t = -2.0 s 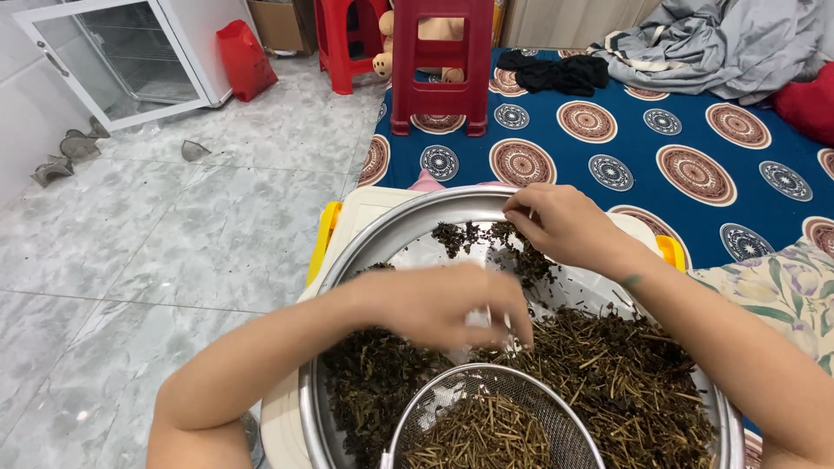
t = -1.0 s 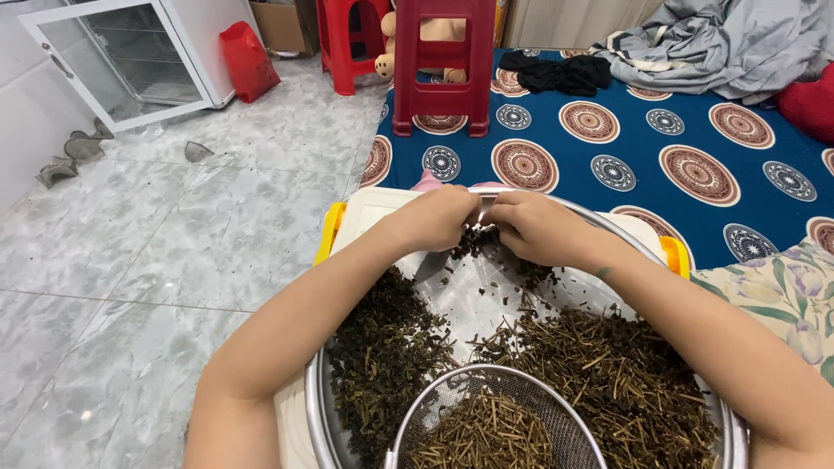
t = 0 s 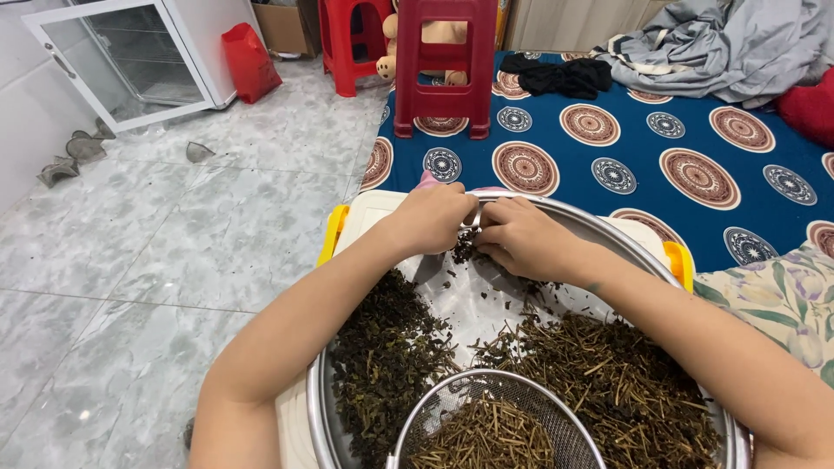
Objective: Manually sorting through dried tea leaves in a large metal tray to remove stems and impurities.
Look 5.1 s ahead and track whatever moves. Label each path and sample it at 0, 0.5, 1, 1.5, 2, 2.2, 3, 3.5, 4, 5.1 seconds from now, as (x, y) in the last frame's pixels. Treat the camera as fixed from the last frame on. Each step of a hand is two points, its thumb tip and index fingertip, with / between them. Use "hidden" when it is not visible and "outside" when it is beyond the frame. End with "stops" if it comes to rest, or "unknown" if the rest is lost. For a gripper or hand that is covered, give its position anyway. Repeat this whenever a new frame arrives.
small clump of dark dried tea leaves: (472, 248) (469, 252) (503, 240) (501, 253) (499, 260) (499, 260) (504, 257) stops
left hand: (445, 224)/(464, 225) (456, 223)/(467, 218) (464, 234)/(463, 227) (456, 229)/(465, 235) (454, 224)/(463, 230) (456, 224)/(463, 231) (471, 229)/(471, 220) (472, 213)/(479, 211) (466, 225)/(467, 226) (473, 228)/(470, 226)
right hand: (483, 246)/(487, 245) (476, 243)/(482, 241) (511, 320)/(507, 320) (500, 236)/(488, 232) (496, 237)/(486, 235) (496, 238)/(488, 235) (503, 230)/(496, 229) (504, 235)/(488, 232) (510, 242)/(489, 249) (513, 232)/(500, 235)

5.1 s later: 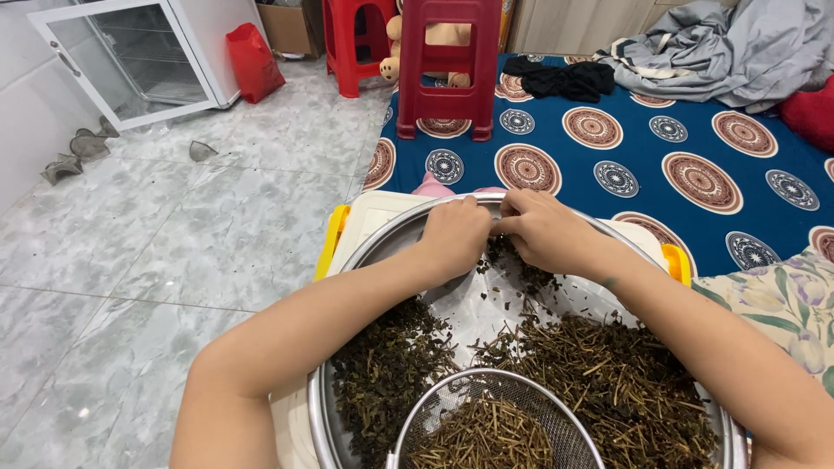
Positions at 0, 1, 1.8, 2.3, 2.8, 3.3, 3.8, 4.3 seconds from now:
small clump of dark dried tea leaves: (508, 261) (533, 281) (503, 258) (505, 257) (497, 259) (501, 266) stops
left hand: (475, 231)/(472, 229) (512, 312)/(524, 312) (462, 230)/(466, 220) (470, 227)/(476, 223) (459, 227)/(471, 217) (472, 232)/(473, 222) (504, 397)/(527, 423) (474, 228)/(475, 227)
right hand: (515, 234)/(501, 237) (500, 238)/(488, 236) (510, 237)/(486, 232) (515, 236)/(497, 235) (508, 245)/(485, 244) (512, 252)/(488, 258) (517, 241)/(483, 241) (518, 248)/(502, 256)

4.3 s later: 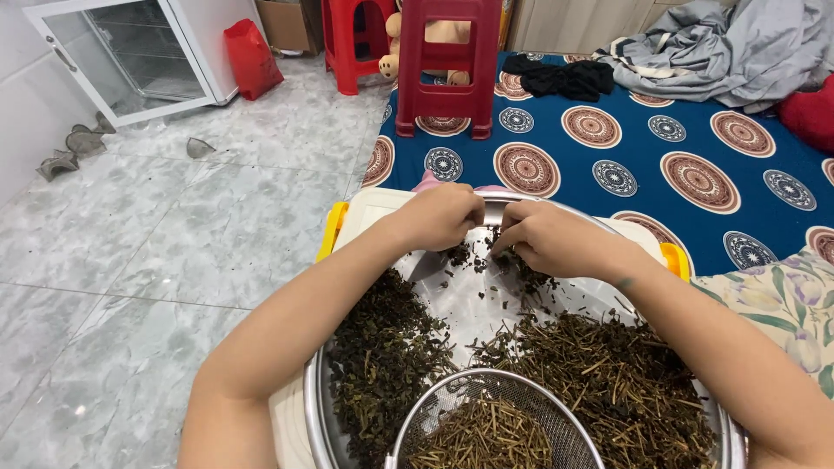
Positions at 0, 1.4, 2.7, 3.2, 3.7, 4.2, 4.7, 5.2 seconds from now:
small clump of dark dried tea leaves: (506, 262) (506, 261) hidden (487, 267) (483, 270) (515, 259) stops
small tea stem with leaf: hidden hidden hidden hidden hidden (470, 239) (486, 207) (485, 201)
left hand: (474, 228)/(475, 227) (471, 234)/(472, 231) (518, 312)/(540, 318) (431, 247)/(439, 253) (430, 242)/(440, 241) (467, 248)/(461, 233) (481, 210)/(478, 207) (482, 199)/(485, 198)
right hand: (518, 248)/(502, 256) (520, 241)/(499, 241) (486, 267)/(465, 259) (490, 253)/(471, 255) (460, 263)/(461, 264) (476, 239)/(470, 239) (488, 214)/(479, 220) (493, 210)/(484, 211)

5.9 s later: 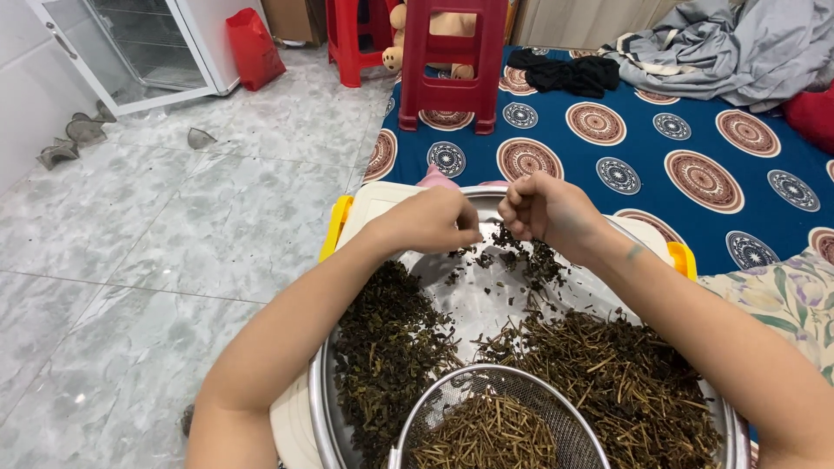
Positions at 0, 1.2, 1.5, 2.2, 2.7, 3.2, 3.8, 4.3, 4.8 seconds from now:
left hand: (481, 239)/(476, 244) (490, 209)/(486, 183) (489, 211)/(492, 181) (487, 192)/(494, 193) (492, 211)/(499, 191) (458, 228)/(465, 228) (460, 270)/(459, 257) (467, 259)/(463, 243) (437, 286)/(429, 276)
right hand: (518, 187)/(515, 200) (492, 203)/(496, 208) (498, 202)/(496, 208) (499, 199)/(493, 207) (499, 203)/(494, 208) (505, 267)/(492, 280) (515, 238)/(495, 236) (535, 220)/(533, 214) (567, 261)/(587, 258)

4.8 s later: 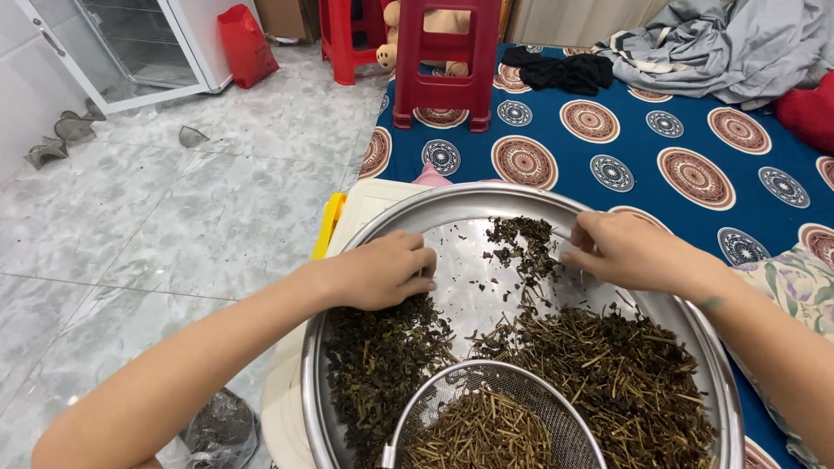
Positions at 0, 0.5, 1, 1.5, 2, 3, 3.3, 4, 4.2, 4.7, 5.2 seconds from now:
small clump of dark dried tea leaves: (524, 248) (519, 245) (475, 238) (475, 238) (475, 238) (482, 252) (488, 252) (485, 256) (488, 265) (481, 267) (473, 247)
left hand: (432, 283)/(425, 274) (462, 218)/(467, 214) (465, 162)/(474, 166) (452, 163)/(460, 169) (433, 167)/(441, 171) (471, 223)/(474, 222) (487, 230)/(490, 227) (494, 228)/(497, 219) (500, 246)/(501, 237) (502, 243)/(495, 228) (501, 213)/(507, 208)
right hand: (562, 257)/(582, 255) (511, 241)/(521, 219) (425, 323)/(424, 324) (420, 332)/(422, 329) (467, 338)/(461, 339) (494, 238)/(494, 235) (509, 252)/(512, 250) (512, 236)/(507, 237) (525, 211)/(514, 212) (545, 175)/(531, 179) (512, 244)/(510, 245)

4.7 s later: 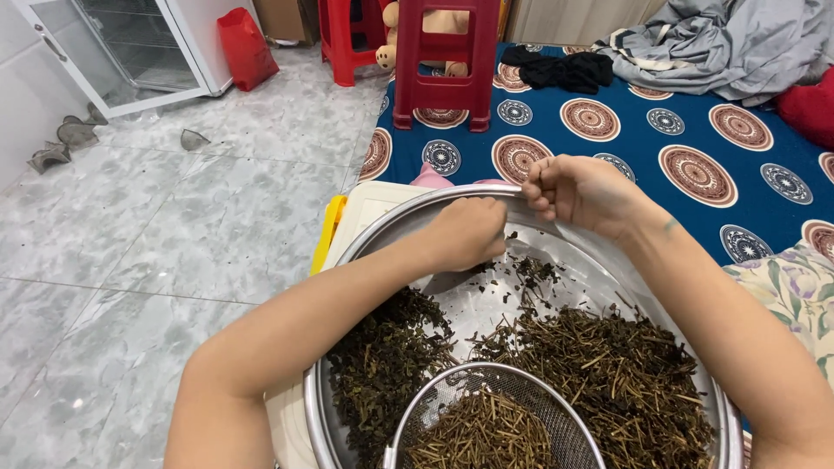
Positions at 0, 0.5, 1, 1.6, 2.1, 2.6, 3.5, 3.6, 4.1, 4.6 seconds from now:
small clump of dark dried tea leaves: (480, 267) (471, 248) (474, 252) (481, 277) (469, 243) (478, 272) (469, 241) stops
left hand: (501, 243)/(493, 228) (499, 214)/(505, 209) (496, 220)/(496, 225) (487, 246)/(485, 254) (477, 189)/(479, 194) (491, 234)/(484, 238) (476, 185)/(473, 188) (467, 176)/(471, 179) (460, 219)/(456, 215) (460, 224)/(457, 222)
right hand: (542, 175)/(528, 179) (510, 245)/(508, 246) (509, 246)/(516, 249) (551, 163)/(548, 175) (564, 142)/(562, 161) (525, 246)/(520, 248) (527, 189)/(545, 191) (527, 180)/(543, 187) (500, 214)/(490, 219) (509, 223)/(507, 222)

